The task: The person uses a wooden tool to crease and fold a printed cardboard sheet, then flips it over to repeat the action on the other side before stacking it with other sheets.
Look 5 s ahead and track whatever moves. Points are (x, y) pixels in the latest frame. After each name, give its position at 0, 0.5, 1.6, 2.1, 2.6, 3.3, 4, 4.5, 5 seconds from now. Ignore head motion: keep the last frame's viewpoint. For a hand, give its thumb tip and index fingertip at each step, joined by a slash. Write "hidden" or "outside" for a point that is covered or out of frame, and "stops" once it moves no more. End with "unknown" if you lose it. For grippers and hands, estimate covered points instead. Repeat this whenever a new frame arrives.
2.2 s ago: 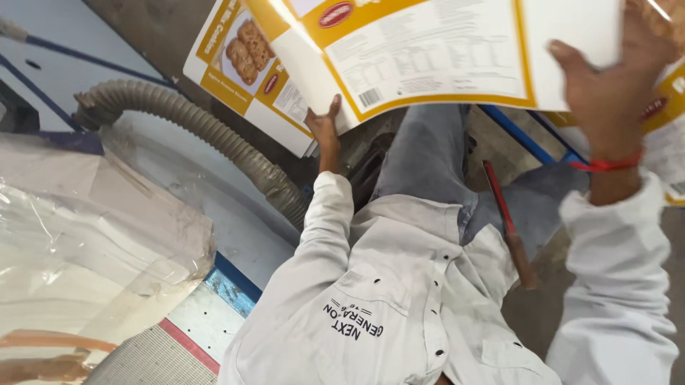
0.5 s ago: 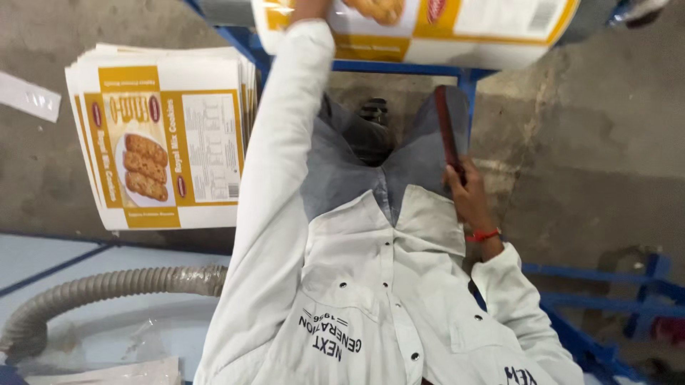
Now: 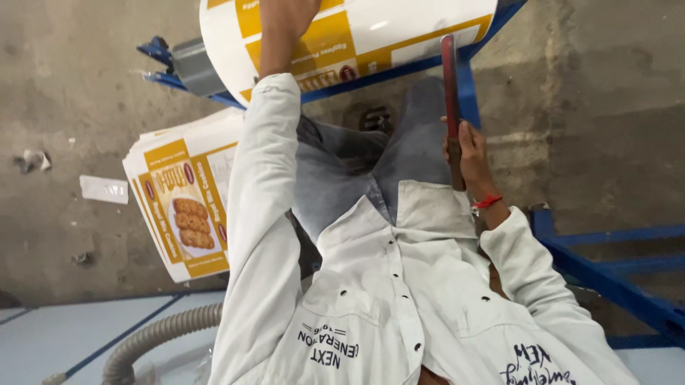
red blade knife with wooden handle: (453, 112) (466, 100) (468, 72) (447, 47) (470, 33) (433, 36) (421, 78) (420, 62) (483, 12)
roll of printed sheets on grey core: hidden (347, 35) hidden (353, 6) (351, 7) (348, 8) (350, 7) (353, 4) (343, 12)
right hand: (467, 125)/(446, 124) (464, 116)/(466, 110) (473, 70)/(459, 69) (447, 31)/(469, 7) (471, 27)/outside (428, 31)/(430, 1) (417, 46)/(419, 19) (436, 30)/(453, 10) outside

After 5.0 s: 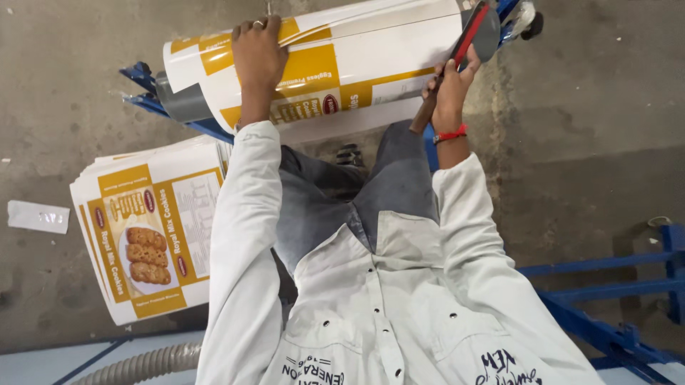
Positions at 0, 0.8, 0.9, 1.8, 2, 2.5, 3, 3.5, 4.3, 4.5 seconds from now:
red blade knife with wooden handle: (451, 67) (404, 76) (371, 99) (400, 68) (423, 63) (417, 64) (375, 75) (356, 103) (438, 86) (442, 58)
roll of printed sheets on grey core: (330, 70) (333, 62) (333, 66) (324, 57) (327, 65) (319, 64) (332, 55) (337, 71) (330, 76) (332, 70)
bunch of printed cookie box sheets: (310, 27) (311, 23) (310, 31) (290, 12) (299, 29) (289, 18) (287, 13) (296, 33) (295, 33) (304, 27)
left hand: (281, 44)/(277, 22) (282, 55)/(275, 17) (278, 56)/(273, 19) (269, 39)/(260, 12) (280, 62)/(271, 23) (263, 39)/(253, 16) (262, 50)/(256, 15) (270, 67)/(267, 33) (252, 59)/(256, 41) (265, 45)/(270, 25)
right hand: (448, 55)/(463, 40) (423, 57)/(434, 44) (381, 77)/(384, 56) (411, 62)/(425, 41) (429, 55)/(438, 45) (426, 50)/(442, 35) (396, 73)/(402, 50) (371, 78)/(373, 59) (447, 70)/(460, 49) (438, 49)/(455, 34)

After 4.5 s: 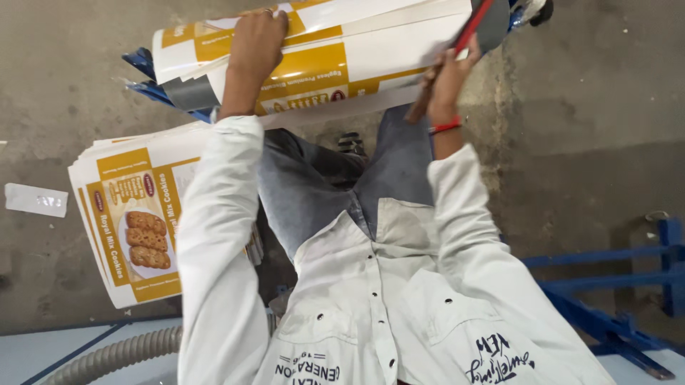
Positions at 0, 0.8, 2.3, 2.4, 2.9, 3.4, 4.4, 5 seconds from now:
red blade knife with wooden handle: (452, 58) (372, 206) (380, 223) stops
roll of printed sheets on grey core: (337, 66) (343, 79) hidden hidden hidden hidden hidden hidden
bunch of printed cookie box sheets: (310, 21) (321, 35) (345, 95) (345, 95) (369, 118) (347, 98) (351, 114) (362, 119)
left hand: (271, 38)/(277, 18) (284, 62)/(292, 36) (248, 98)/(208, 62) (249, 92)/(212, 56) (179, 109)/(199, 88) (259, 155)/(257, 138) (241, 181)/(236, 168) (247, 168)/(237, 160)
right hand: (443, 49)/(460, 35) (403, 213)/(389, 201) (455, 120)/(454, 108) (451, 118)/(452, 107) (480, 137)/(474, 128) (391, 179)/(380, 173) unknown

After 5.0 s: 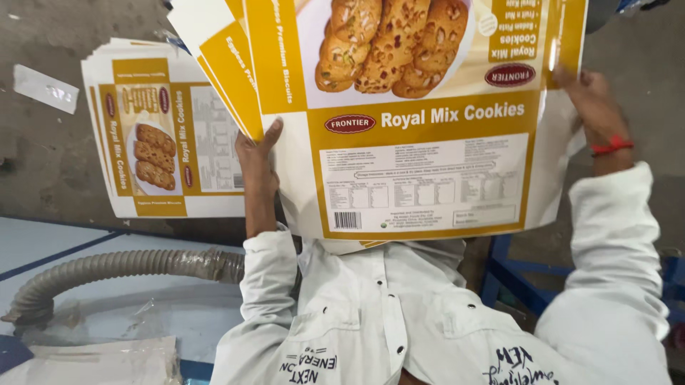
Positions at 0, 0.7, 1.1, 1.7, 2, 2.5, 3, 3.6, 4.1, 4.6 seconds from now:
bunch of printed cookie box sheets: (412, 91) (441, 47) (426, 53) (440, 82) (408, 51) (407, 40) (392, 65) (395, 29) (417, 27) outside
left hand: (280, 123)/(268, 112) outside outside (251, 25)/outside (190, 13)/outside outside outside (262, 54)/outside (258, 55)/(245, 20) (368, 76)/(379, 60)
right hand: (562, 71)/(554, 73) (632, 64)/(643, 36) (649, 7)/outside (672, 31)/(648, 2) (648, 18)/outside (673, 26)/outside (653, 19)/outside (541, 60)/outside (582, 48)/(603, 4) outside

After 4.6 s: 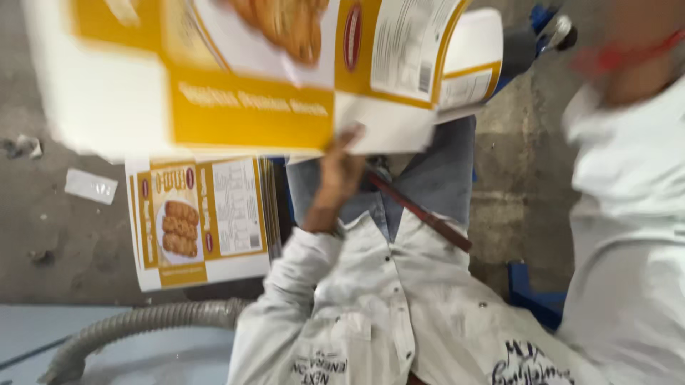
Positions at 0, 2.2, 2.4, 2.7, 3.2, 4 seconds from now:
bunch of printed cookie box sheets: (273, 59) (449, 78) (416, 84) (367, 96) (210, 188) (175, 215)
right hand: (476, 41)/(471, 26) (554, 111)/(555, 108) (581, 107)/(598, 98) (474, 160)/(494, 137) (394, 137)/(413, 122) (220, 160)/(218, 157)

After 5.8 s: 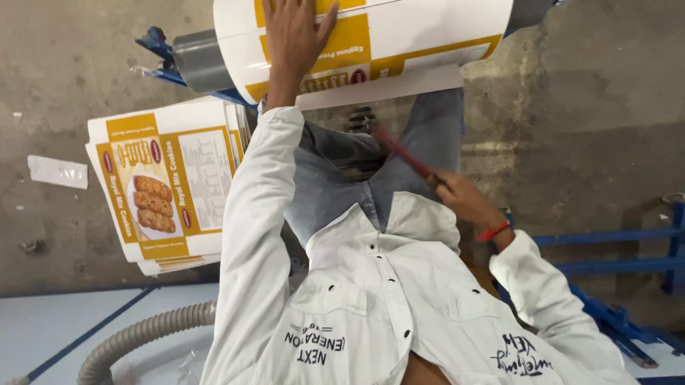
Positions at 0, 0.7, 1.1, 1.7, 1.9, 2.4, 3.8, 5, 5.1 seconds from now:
red blade knife with wooden handle: (417, 167) (380, 96) (466, 49) (459, 51) (430, 58) (465, 47) (396, 79) (385, 82) (392, 84)
roll of printed sheets on grey core: (362, 43) (360, 33) (351, 32) (347, 37) (352, 43) (353, 41) (360, 37) (352, 38) (346, 38)
left hand: (336, 13)/outside (341, 52)/(313, 6) outside (301, 10)/outside (307, 31)/(304, 0) (308, 20)/outside (310, 46)/(305, 12) (313, 47)/(299, 10) (302, 39)/(291, 1)
right hand: (438, 186)/(428, 170) (392, 66)/(383, 79) (470, 32)/(458, 40) (465, 29)/(453, 39) (439, 31)/(431, 40) (464, 27)/(453, 34) (410, 47)/(404, 58) (398, 50)/(394, 59) (401, 49)/(397, 64)

